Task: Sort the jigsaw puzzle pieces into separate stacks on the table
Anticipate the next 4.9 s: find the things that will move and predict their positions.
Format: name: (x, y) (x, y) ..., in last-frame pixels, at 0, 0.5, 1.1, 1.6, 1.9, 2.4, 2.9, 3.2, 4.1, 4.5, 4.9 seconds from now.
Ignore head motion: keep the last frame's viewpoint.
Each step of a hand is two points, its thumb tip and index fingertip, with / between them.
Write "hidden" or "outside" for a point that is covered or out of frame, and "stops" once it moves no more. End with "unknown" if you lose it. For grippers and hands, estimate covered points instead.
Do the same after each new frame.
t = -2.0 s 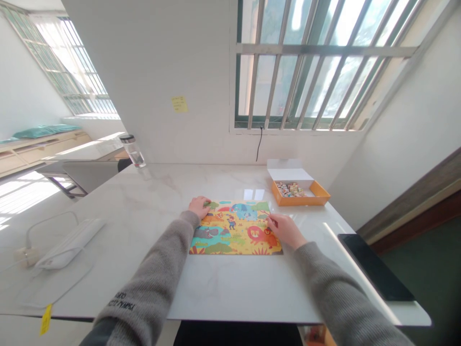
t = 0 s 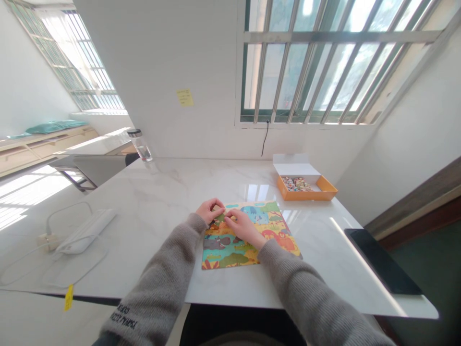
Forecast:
stack of jigsaw pieces: (220, 216) (243, 219) (244, 218) (243, 218) (239, 219) (244, 216) (244, 217) (244, 216) (240, 221) stops
left hand: (226, 210)/(222, 209) (218, 217)/(215, 215) (220, 206)/(214, 207) (237, 221)/(230, 222) (237, 223)/(231, 223) (217, 223)/(217, 219) (215, 244)/(219, 220) (214, 233)/(217, 221) (238, 224)/(236, 215) stops
right hand: (226, 218)/(225, 222) (247, 210)/(250, 216) (247, 213)/(247, 215) (250, 212)/(253, 219) (244, 219)/(246, 226) (249, 215)/(255, 220) (248, 216)/(254, 221) (248, 216)/(253, 221) (246, 221)/(241, 225) (273, 206)/(265, 203) (270, 207)/(267, 204)

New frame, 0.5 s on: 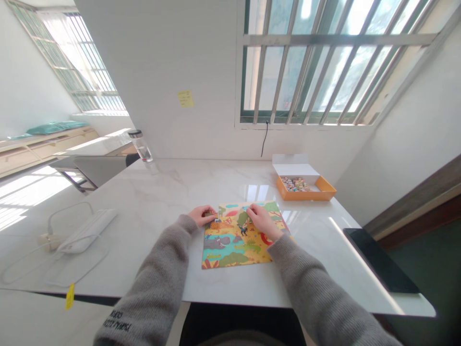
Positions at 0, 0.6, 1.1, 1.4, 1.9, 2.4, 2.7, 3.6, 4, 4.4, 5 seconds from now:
left hand: (218, 217)/(215, 215) (220, 206)/(214, 207) (237, 221)/(230, 222) (237, 222)/(231, 222) (217, 223)/(217, 219) (215, 243)/(219, 220) (214, 232)/(217, 220) (237, 224)/(236, 214) stops
right hand: (247, 209)/(250, 216) (246, 213)/(246, 215) (250, 211)/(253, 219) (244, 219)/(246, 226) (249, 215)/(254, 219) (248, 216)/(254, 220) (248, 216)/(253, 220) (246, 220)/(241, 225) (272, 205)/(265, 203) (270, 206)/(267, 203) (268, 205)/(268, 205)

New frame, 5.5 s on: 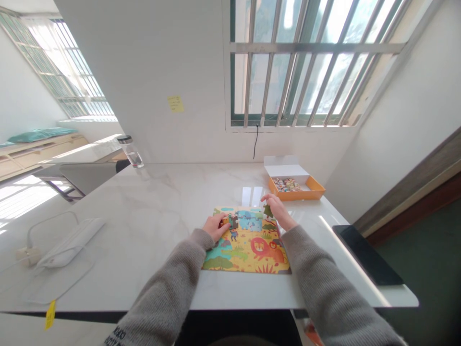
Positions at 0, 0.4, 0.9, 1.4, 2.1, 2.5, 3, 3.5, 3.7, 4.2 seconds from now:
green jigsaw piece: (268, 210) (240, 220) hidden hidden hidden hidden hidden hidden hidden hidden
blue and yellow jigsaw piece: hidden hidden hidden (250, 210) (247, 206) (231, 212) hidden hidden hidden hidden
left hand: (229, 225)/(229, 222) (230, 224)/(230, 222) (229, 228)/(231, 220) (230, 226)/(231, 220) (230, 224)/(230, 221) (225, 212)/(225, 215) (227, 216)/(227, 216) (229, 227)/(231, 218) stops
right hand: (267, 201)/(262, 203) (244, 214)/(243, 213) (241, 215)/(239, 214) (252, 211)/(250, 207) (253, 205)/(255, 210) (237, 216)/(242, 221) (238, 219)/(240, 221) (248, 219)/(249, 217) (252, 227)/(251, 217) (251, 214)/(249, 214)

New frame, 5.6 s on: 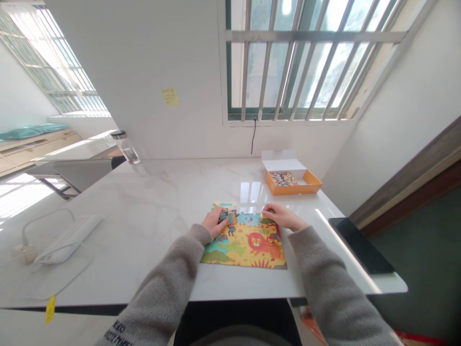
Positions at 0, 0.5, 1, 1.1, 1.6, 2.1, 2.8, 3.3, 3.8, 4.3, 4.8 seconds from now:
yellow and red jigsaw section: (269, 221) (271, 215) (270, 215) (261, 204) (238, 218) (239, 216) hidden hidden hidden hidden hidden
red and orange jigsaw section: hidden hidden hidden hidden hidden hidden hidden (276, 247) (267, 243) (262, 231) (254, 234)
right hand: (263, 215)/(266, 217) (265, 200)/(267, 206) (269, 206)/(269, 206) (269, 200)/(271, 200) (246, 210)/(251, 211) (247, 210)/(249, 214) (255, 214)/(254, 216) (263, 219)/(261, 219) (262, 241)/(259, 239) (258, 218)/(250, 211) (251, 232)/(250, 225)

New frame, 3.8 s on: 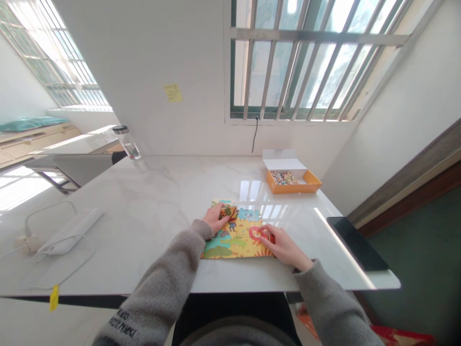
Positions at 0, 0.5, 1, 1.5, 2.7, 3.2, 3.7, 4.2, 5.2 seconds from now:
stack of jigsaw pieces: (228, 213) (229, 214) (229, 215) (228, 214) (232, 215) (232, 215) (233, 214) (233, 214) (242, 209)
red and orange jigsaw section: (267, 239) (261, 228) (254, 230) (249, 235) hidden hidden hidden hidden hidden
green and cream jigsaw piece: hidden hidden hidden hidden (212, 205) (211, 205) (211, 205) (210, 204) (223, 208)
left hand: (228, 217)/(227, 211) (227, 218)/(227, 209) (226, 219)/(227, 210) (227, 218)/(229, 209) (216, 208)/(219, 195) (214, 201)/(214, 201) (213, 201)/(211, 203) (216, 206)/(214, 200) (229, 213)/(226, 211)
right hand: (261, 236)/(259, 235) (258, 214)/(251, 208) (251, 228)/(250, 221) (255, 234)/(254, 230) (236, 218)/(233, 210) (237, 218)/(234, 210) (237, 217)/(234, 210) (236, 217)/(234, 210) (249, 207)/(245, 205)

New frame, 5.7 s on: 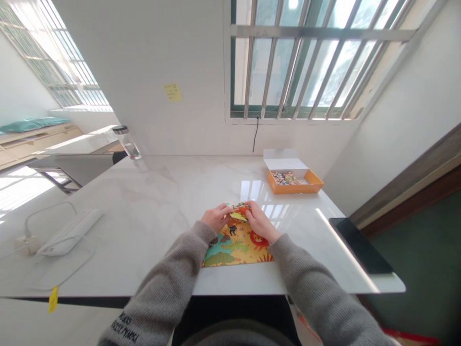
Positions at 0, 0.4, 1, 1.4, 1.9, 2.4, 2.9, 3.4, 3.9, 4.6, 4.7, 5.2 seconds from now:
multicolored jigsaw piece: hidden hidden hidden hidden hidden hidden hidden (226, 206) (222, 205) (232, 215) (233, 215) (234, 212)
left hand: (228, 215)/(234, 215) (233, 211)/(234, 213) (228, 203)/(224, 209) (230, 208)/(223, 207) (234, 218)/(231, 206) (235, 223)/(235, 200) (222, 212)/(222, 196) (225, 213)/(227, 199) (226, 207)/(227, 203) (233, 215)/(231, 216) (234, 217)/(230, 219) (234, 210)/(229, 213)
right hand: (247, 210)/(242, 206) (241, 218)/(238, 211) (241, 220)/(239, 215) (248, 210)/(246, 206) (248, 215)/(240, 210) (244, 221)/(237, 201) (250, 216)/(243, 204) (251, 213)/(247, 203) (249, 214)/(245, 203) (249, 215)/(243, 204) (250, 216)/(243, 206) (248, 219)/(241, 206)

